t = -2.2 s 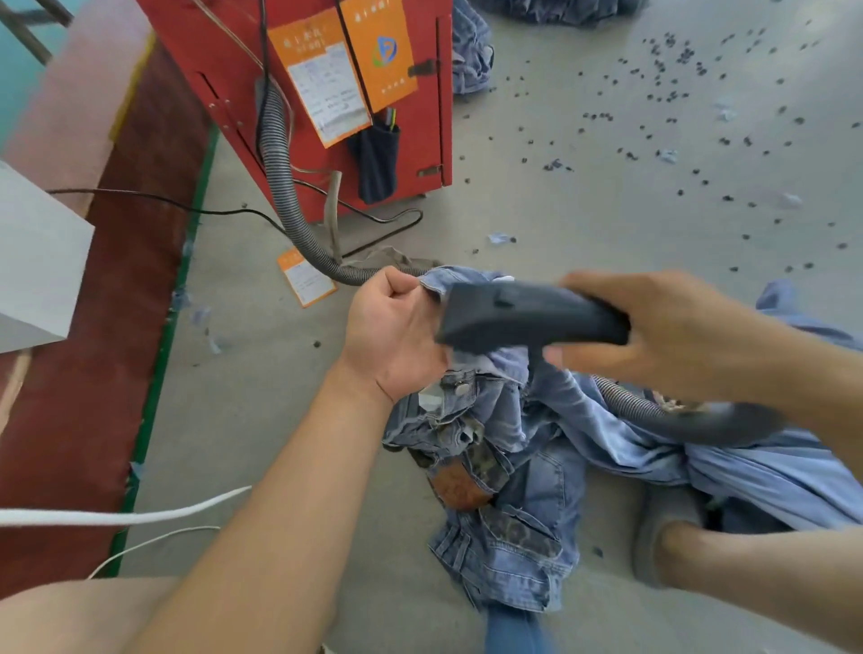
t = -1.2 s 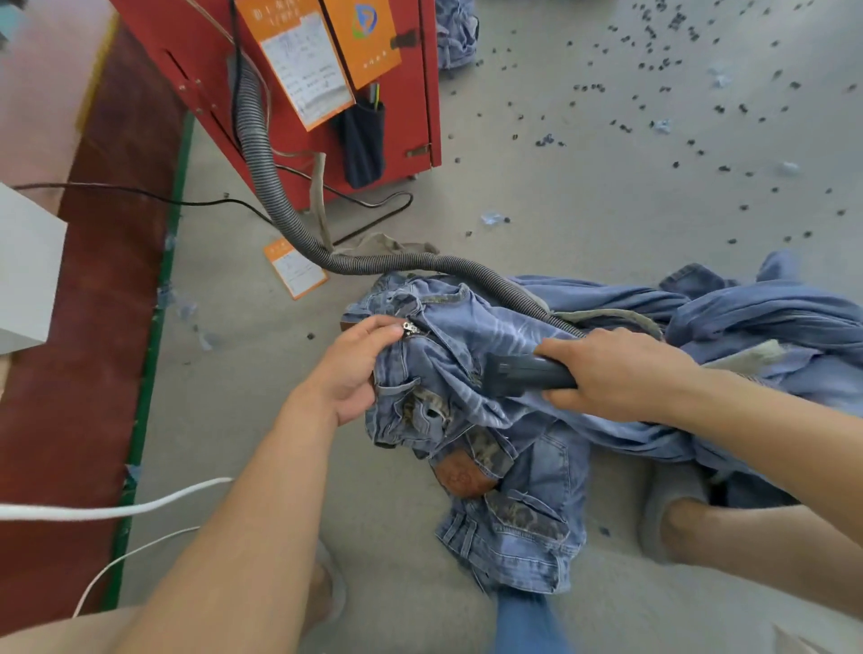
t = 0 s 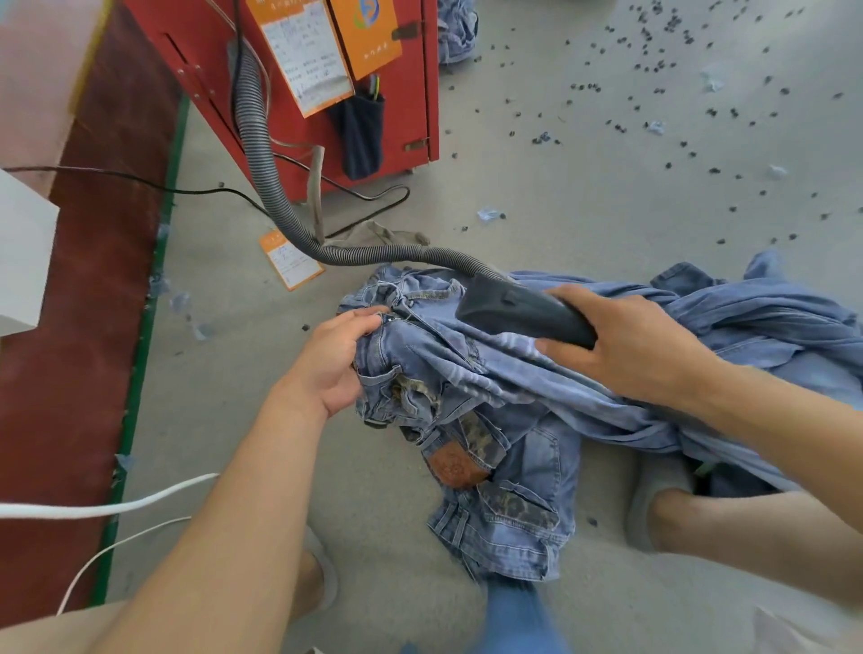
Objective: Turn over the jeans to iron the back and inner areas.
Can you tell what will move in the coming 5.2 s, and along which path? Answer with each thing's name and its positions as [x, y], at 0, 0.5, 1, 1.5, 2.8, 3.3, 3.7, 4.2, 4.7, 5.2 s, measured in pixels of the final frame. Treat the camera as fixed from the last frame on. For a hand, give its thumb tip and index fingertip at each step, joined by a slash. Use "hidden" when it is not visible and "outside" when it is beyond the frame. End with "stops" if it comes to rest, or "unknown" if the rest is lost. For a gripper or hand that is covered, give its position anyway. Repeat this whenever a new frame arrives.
dark handheld tool with ribbed hose: [526, 312] [524, 334] [543, 268] [540, 274] [510, 245] [516, 277] [547, 223] [523, 269] [524, 256] [539, 225]
blue jeans with brown patch: [499, 364] [498, 372] [514, 363] [515, 367] [518, 370] [529, 373] [532, 371] [536, 379] [537, 376] [544, 384]
left hand: [379, 323]/[390, 313] [384, 323]/[395, 314] [382, 330]/[414, 307] [391, 337]/[417, 306] [414, 348]/[444, 315] [429, 363]/[454, 319] [421, 316]/[460, 321] [468, 320]/[464, 309] [458, 296]/[472, 301] [449, 298]/[463, 296]
right hand: [542, 342]/[535, 305] [540, 365]/[528, 316] [555, 312]/[556, 282] [551, 313]/[558, 299] [523, 293]/[525, 264] [530, 316]/[525, 294] [555, 259]/[570, 244] [531, 300]/[540, 280] [532, 290]/[549, 287] [543, 251]/[562, 260]

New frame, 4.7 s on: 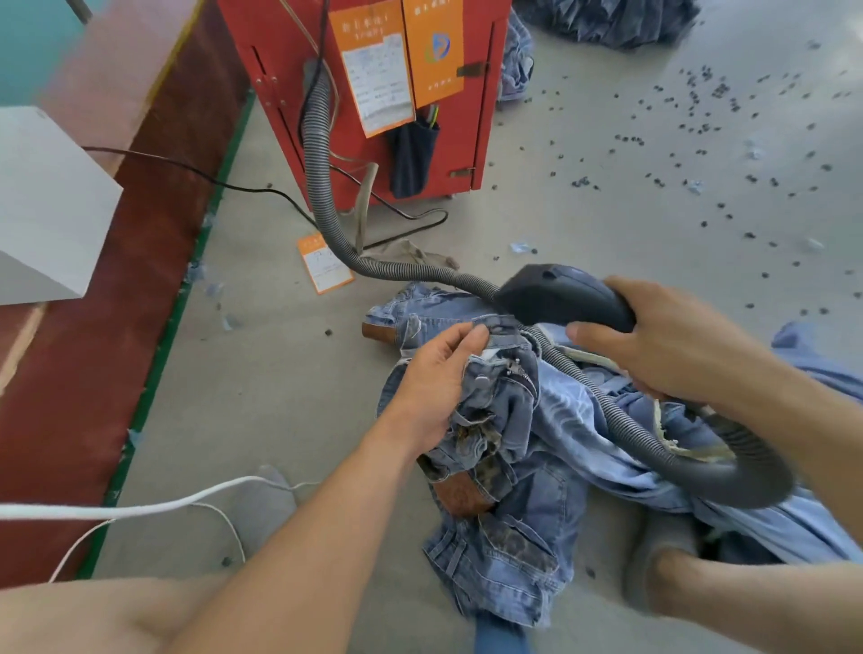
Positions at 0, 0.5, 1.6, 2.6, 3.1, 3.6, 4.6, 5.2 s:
dark handheld tool with ribbed hose: [566, 297] [587, 269] [592, 342] [564, 345] [555, 324] [565, 326] [599, 321] [578, 354]
blue jeans with brown patch: [564, 415] [569, 424] [564, 417] [570, 432] [574, 430] [579, 431] [554, 417] [567, 426]
left hand: [495, 325]/[506, 332] [485, 325]/[499, 326] [476, 332]/[507, 345] [492, 349]/[513, 364] [487, 348]/[511, 359] [473, 339]/[494, 343] [446, 383]/[443, 332] [473, 376]/[469, 314]
right hand: [571, 330]/[588, 330] [587, 294]/[605, 306] [606, 379]/[587, 335] [578, 382]/[563, 351] [569, 357]/[580, 345] [577, 358]/[587, 345] [611, 357]/[606, 333] [590, 384]/[588, 364]

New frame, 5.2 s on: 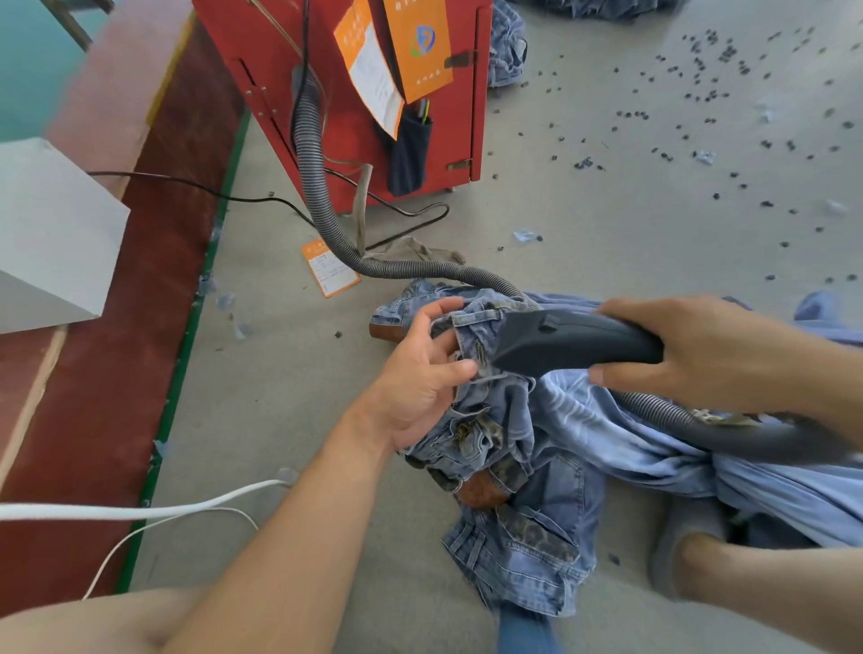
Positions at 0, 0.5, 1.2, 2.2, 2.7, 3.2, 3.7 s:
dark handheld tool with ribbed hose: [576, 342] [617, 283] [552, 340] [547, 279] [582, 331] [592, 325] [547, 342]
blue jeans with brown patch: [573, 415] [547, 393] [555, 407] [558, 400] [550, 403] [562, 397] [574, 407]
left hand: [475, 371]/[467, 309] [447, 341]/[394, 337] [450, 352]/[469, 345] [453, 320]/[511, 332] [466, 407]/[441, 328] [437, 341]/[446, 344] [439, 331]/[459, 311]
right hand: [590, 372]/[586, 351] [623, 320]/[628, 300] [564, 364]/[575, 357] [552, 314]/[567, 304] [593, 367]/[587, 336] [602, 360]/[597, 330] [563, 371]/[573, 359]

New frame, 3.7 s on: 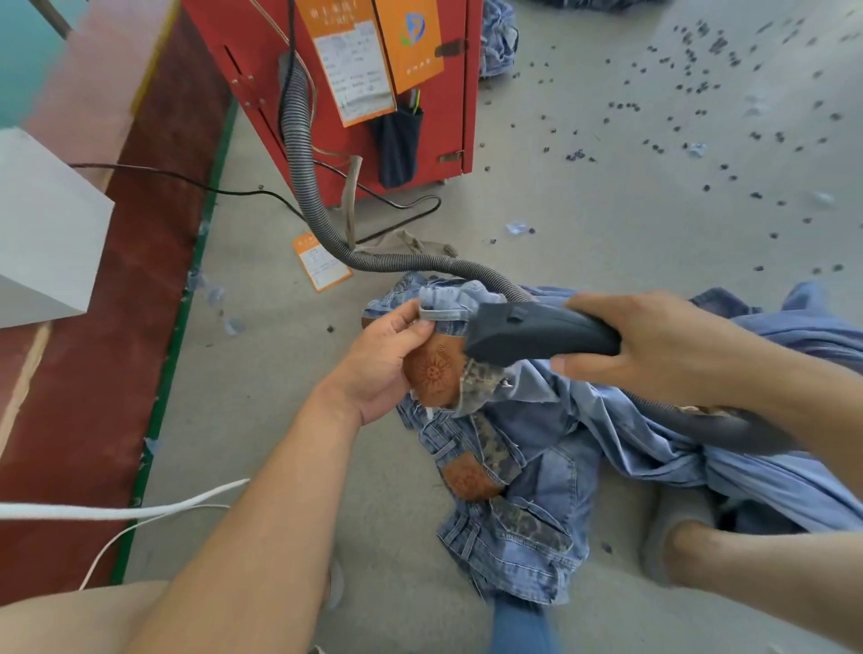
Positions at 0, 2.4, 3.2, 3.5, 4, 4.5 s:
dark handheld tool with ribbed hose: [539, 333] [662, 229] [657, 267] [606, 279] [593, 314] [608, 315]
blue jeans with brown patch: [566, 398] [578, 370] [591, 391] [609, 404] [637, 419] [622, 424]
left hand: [432, 323]/[451, 303] [466, 326]/[464, 308] [472, 348]/[535, 380] [540, 389]/[538, 369] [548, 447]/[580, 432] [530, 385]/[545, 357]
right hand: [555, 361]/[565, 349] [689, 273]/[692, 234] [663, 310]/[664, 278] [614, 314]/[608, 275] [607, 349]/[602, 318] [614, 353]/[620, 328]

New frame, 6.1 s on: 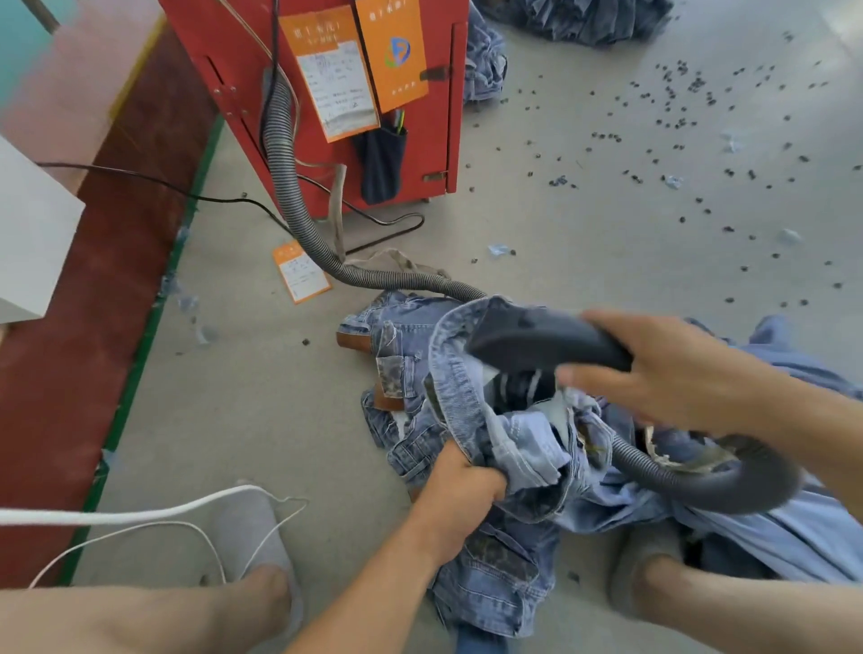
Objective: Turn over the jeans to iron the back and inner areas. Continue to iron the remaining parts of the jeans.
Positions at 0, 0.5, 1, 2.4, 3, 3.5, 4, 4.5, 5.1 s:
dark handheld tool with ribbed hose: [547, 341] [596, 317] [655, 275] [628, 328] [506, 258] [537, 254] [542, 238] [559, 259] [556, 287]
blue jeans with brown patch: [566, 465] [550, 458] [567, 431] [540, 436] [496, 409] [522, 404] [544, 420] stops
left hand: [502, 492]/[513, 474] [446, 399]/[497, 344] [496, 343]/[463, 342] [396, 279]/[388, 272] [425, 330]/[400, 317] [452, 320]/[458, 313] [475, 328]/[477, 310] [474, 323]/[483, 308] [484, 318]/[494, 302]
right hand: [561, 376]/[568, 362] [605, 348]/[609, 323] [665, 314]/[666, 290] [668, 343]/[639, 308] [513, 282]/[519, 270] [536, 286]/[540, 268] [543, 268]/[567, 248] [564, 286]/[580, 272] [557, 314]/[571, 302]

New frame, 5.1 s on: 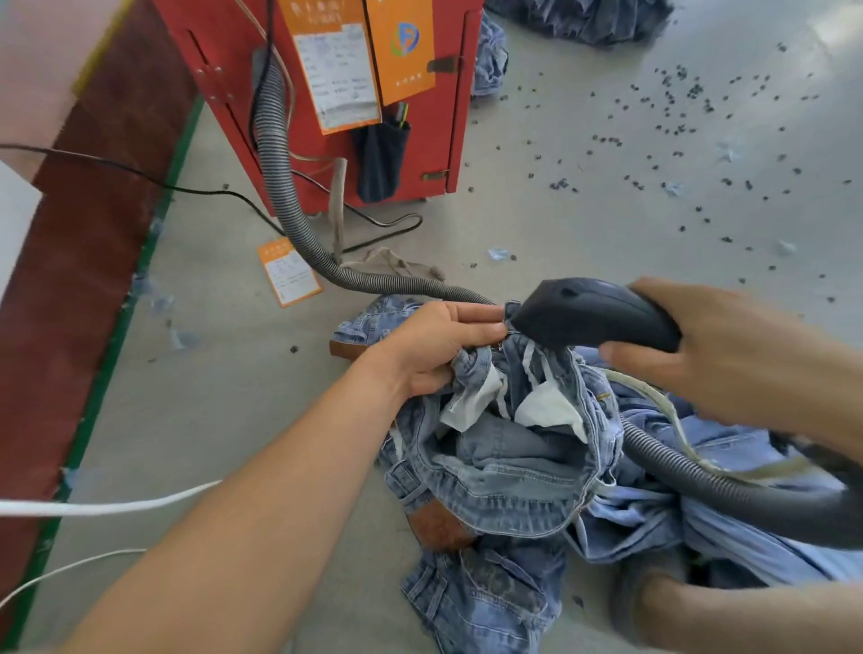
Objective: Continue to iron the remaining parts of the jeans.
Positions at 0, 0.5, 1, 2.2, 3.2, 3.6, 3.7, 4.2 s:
dark handheld tool with ribbed hose: [596, 316] [571, 280] [642, 279] [591, 342] [609, 214] [760, 84] [742, 48] [650, 211]
blue jeans with brown patch: [573, 465] [584, 477] [559, 467] [564, 467] [623, 492] [764, 487] [782, 501] outside
left hand: [501, 338]/[510, 320] [508, 356]/[521, 338] [388, 320]/[393, 338] [449, 377]/[449, 380] [450, 372]/[462, 374] [699, 465]/[693, 453] unknown
right hand: [599, 347]/[610, 332] [579, 305]/[592, 300] [643, 311]/[665, 305] [604, 371]/[602, 345] [614, 249]/[629, 234] [783, 132]/[798, 56] [781, 95]/[781, 33] [665, 255]/[662, 207]

